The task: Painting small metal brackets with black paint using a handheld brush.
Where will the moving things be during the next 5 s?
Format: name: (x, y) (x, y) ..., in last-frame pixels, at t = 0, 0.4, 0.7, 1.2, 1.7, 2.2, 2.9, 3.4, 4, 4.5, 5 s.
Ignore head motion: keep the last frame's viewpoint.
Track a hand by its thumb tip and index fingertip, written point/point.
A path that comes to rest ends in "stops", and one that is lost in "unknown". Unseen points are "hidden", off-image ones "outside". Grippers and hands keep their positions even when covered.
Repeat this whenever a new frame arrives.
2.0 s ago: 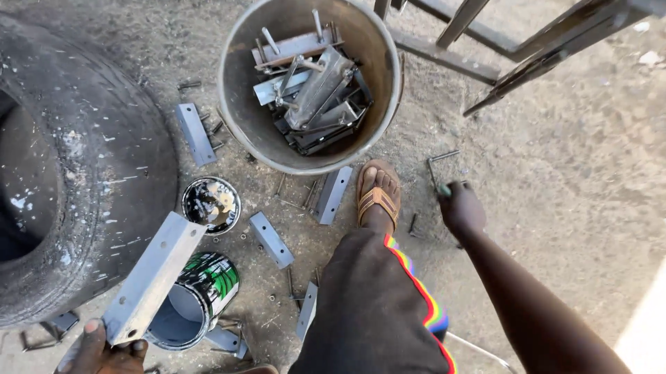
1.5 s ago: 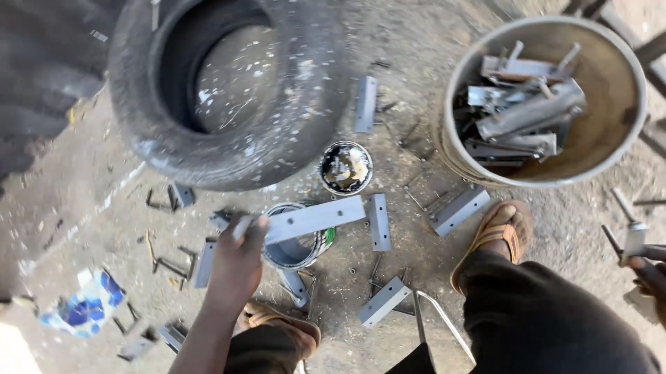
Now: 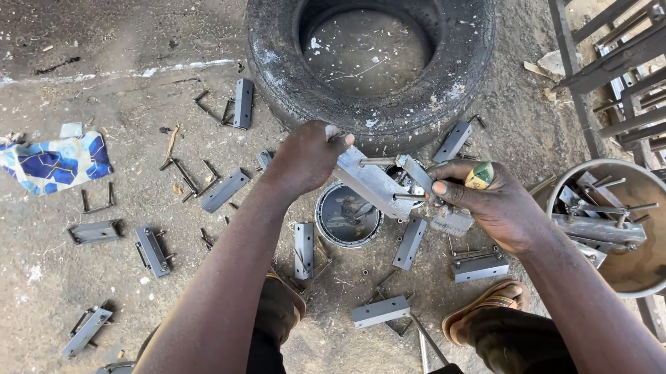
metal angle bracket with holes: (369, 182) (368, 177) (366, 186) (392, 195) (395, 200) (387, 182) (392, 177) (393, 175) (393, 174) stops
paintbrush with green-tipped handle: (466, 197) (463, 195) (446, 191) (464, 199) (463, 197) (477, 199) (476, 196) (479, 195) (476, 194) stops
metal strip with two long bolts: (412, 178) (409, 179) (398, 183) (408, 195) (413, 199) (427, 181) (425, 178) (424, 182) (423, 177) (424, 176) (430, 171)
left hand: (347, 139)/(337, 157) (345, 138)/(338, 154) (354, 146)/(347, 160) (369, 169)/(368, 169) (360, 173)/(367, 167) (355, 149)/(350, 147) (364, 136)/(355, 145) (366, 138)/(351, 149) (365, 136)/(353, 141) (359, 137)/(353, 141) (365, 134)/(356, 135)
right hand: (435, 188)/(427, 180) (429, 187)/(422, 180) (420, 188)/(414, 183) (432, 200)/(430, 194) (441, 204)/(428, 197) (453, 193)/(443, 190) (442, 185)/(441, 193) (444, 189)/(442, 194) (442, 185)/(440, 186) (441, 176)/(431, 184) (441, 165)/(446, 192)

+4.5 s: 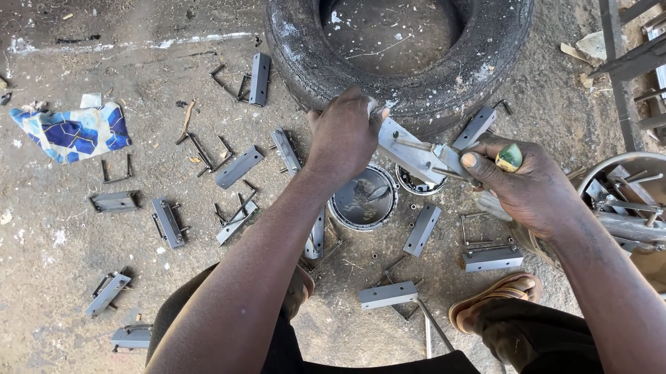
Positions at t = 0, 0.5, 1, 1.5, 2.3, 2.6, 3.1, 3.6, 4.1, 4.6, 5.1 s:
metal angle bracket with holes: (409, 151) (410, 151) (407, 151) (407, 151) (418, 164) (413, 163) (419, 147) (420, 150) (438, 160) (389, 129) (421, 154)
paintbrush with green-tipped handle: (502, 177) (498, 176) (496, 175) (495, 176) (498, 158) (477, 171) (473, 175) (455, 188) (502, 173) (497, 197) outside
metal strip with two long bolts: (445, 159) (453, 154) (451, 154) (446, 154) (449, 152) (432, 164) (431, 165) (419, 171) (459, 173) (468, 201) (628, 270)
left hand: (379, 115)/(373, 120) (386, 112)/(376, 114) (384, 112)/(374, 119) (383, 112)/(373, 120) (400, 136)/(395, 135) (393, 131)/(388, 130) (394, 143)/(389, 142) (383, 142)/(384, 138) (403, 160)/(400, 155) (362, 127)/(351, 135) (402, 153)/(386, 152)
right hand: (464, 160)/(452, 168) (465, 147)/(469, 176) (464, 148)/(469, 176) (460, 149)/(463, 169) (461, 145)/(466, 154) (452, 172)/(445, 171) (453, 176)/(450, 175) (446, 196)/(435, 191) (490, 191)/(470, 179) (490, 207)/(480, 212) (661, 286)/(647, 272)

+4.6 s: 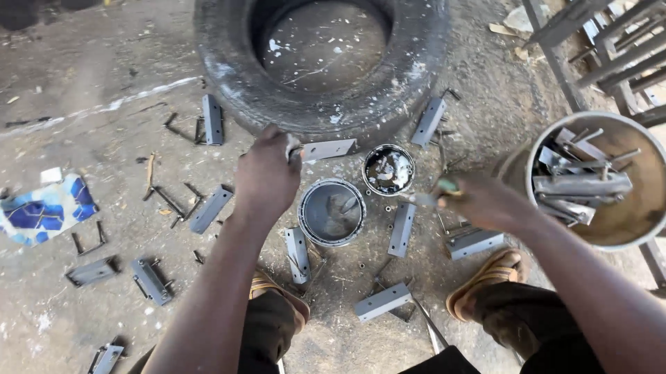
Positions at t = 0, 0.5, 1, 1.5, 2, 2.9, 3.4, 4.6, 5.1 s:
metal angle bracket with holes: (326, 150) (362, 166) (427, 181) (429, 198) (418, 163) (251, 113) (207, 119) (336, 153) (338, 137)
paintbrush with green-tipped handle: (445, 190) (635, 227) (615, 254) (436, 158) (439, 146) (349, 202) (328, 201) (384, 147) (417, 118)
metal strip with two long bolts: (420, 199) (589, 230) hidden hidden hidden hidden hidden hidden hidden
left hand: (299, 153)/(291, 163) (342, 170)/(328, 172) (382, 183)/(394, 182) (394, 194)/(399, 202) (375, 170)/(371, 180) (236, 142)/(257, 156) (195, 139)/(219, 154) (306, 165)/(325, 187) (300, 145)/(321, 169)
right hand: (441, 201)/(435, 207) (620, 240)/(607, 229) (600, 254)/(599, 255) (415, 178)/(416, 173) (432, 148)/(430, 145) (352, 204)/(354, 200) (322, 208)/(333, 211) (405, 129)/(403, 138) (420, 107)/(423, 116)

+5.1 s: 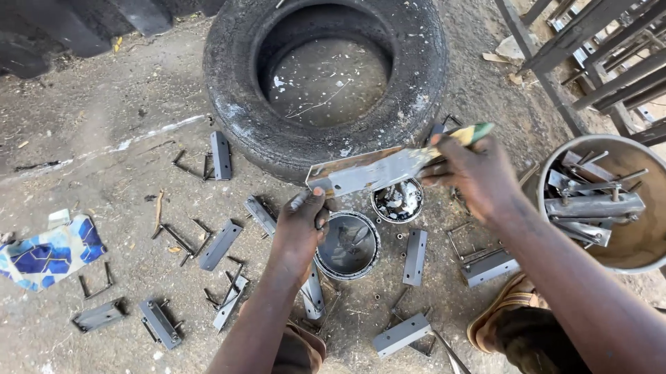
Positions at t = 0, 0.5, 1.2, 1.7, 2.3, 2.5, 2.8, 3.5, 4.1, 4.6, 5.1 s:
metal angle bracket with holes: (356, 173) (335, 210) (307, 238) (317, 238) (331, 249) (328, 245) (327, 242) (338, 237) (321, 215) (314, 209) (317, 207)
paintbrush with green-tipped handle: (432, 152) (391, 193) (386, 216) (361, 232) (352, 237) (350, 233) (357, 224) (348, 220) (369, 200) (362, 230) (386, 202)
left hand: (318, 183)/(340, 206) (303, 222)/(321, 239) (274, 250)/(291, 267) (288, 252)/(302, 267) (294, 259)/(299, 269) (297, 257)/(300, 267) (293, 251)/(297, 264) (304, 250)/(311, 262) (286, 235)/(287, 247) (281, 230)/(287, 241) (284, 227)/(287, 238)
right hand: (435, 141)/(437, 149) (397, 176)/(399, 183) (388, 210)/(392, 214) (361, 238)/(361, 235) (357, 235)/(353, 230) (367, 237)/(361, 231) (370, 231)/(365, 225) (367, 229)/(363, 219) (378, 209)/(373, 197) (372, 248)/(354, 234) (396, 211)/(384, 200)

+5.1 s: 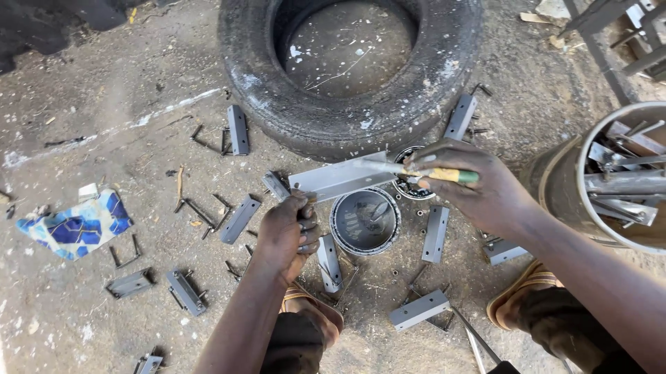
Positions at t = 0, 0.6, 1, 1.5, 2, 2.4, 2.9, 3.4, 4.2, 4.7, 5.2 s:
metal angle bracket with holes: (340, 178) (349, 181) (355, 184) (357, 181) (369, 185) (368, 186) (361, 184) (369, 182) (339, 163) (334, 157) (345, 151)
paintbrush with green-tipped handle: (416, 171) (415, 166) (398, 171) (431, 150) (406, 165) (395, 157) (400, 164) (391, 167) (436, 146) (447, 144) (474, 128)
left hand: (306, 198)/(309, 209) (315, 197)/(317, 210) (323, 196)/(328, 207) (320, 203)/(340, 200) (330, 200)/(345, 200) (345, 196)/(350, 210) (342, 195)/(352, 206) (347, 193)/(349, 205) (315, 183)/(316, 191) (309, 179)/(312, 192) (315, 179)/(319, 182)
right hand: (426, 181)/(414, 170) (413, 181)/(399, 166) (412, 181)/(397, 168) (434, 155)/(431, 147) (415, 176)/(397, 164) (412, 171)/(395, 154) (417, 168)/(403, 150) (414, 180)/(395, 157) (449, 154)/(437, 140) (454, 136)/(447, 143) (478, 120)/(473, 125)

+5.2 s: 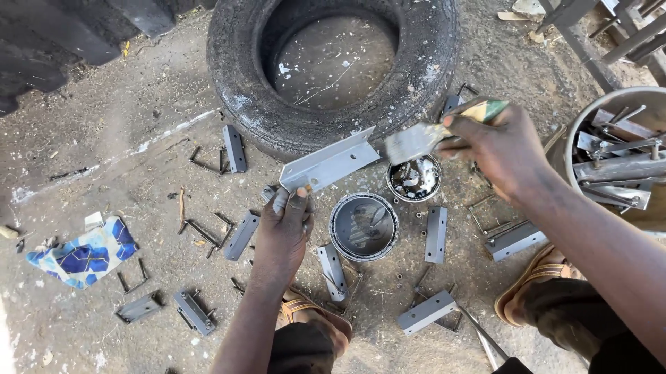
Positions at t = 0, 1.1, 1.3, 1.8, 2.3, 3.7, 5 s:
metal angle bracket with holes: (329, 162) (337, 163) (345, 172) (346, 170) (333, 160) (342, 150) (443, 163)
paintbrush with green-tipped handle: (445, 130) (432, 130) (415, 140) (407, 156) (456, 113) (412, 137) (384, 203)
left hand: (302, 191)/(307, 194) (309, 186)/(321, 204) (318, 190)/(328, 195) (312, 186)/(326, 203) (299, 186)/(308, 204) (309, 170)/(318, 188) (369, 210)/(363, 203)
right hand: (449, 122)/(445, 127) (436, 133)/(431, 123) (424, 150)/(410, 142) (422, 173)/(405, 155) (469, 113)/(462, 107) (425, 123)/(421, 119) (392, 189)/(388, 198)

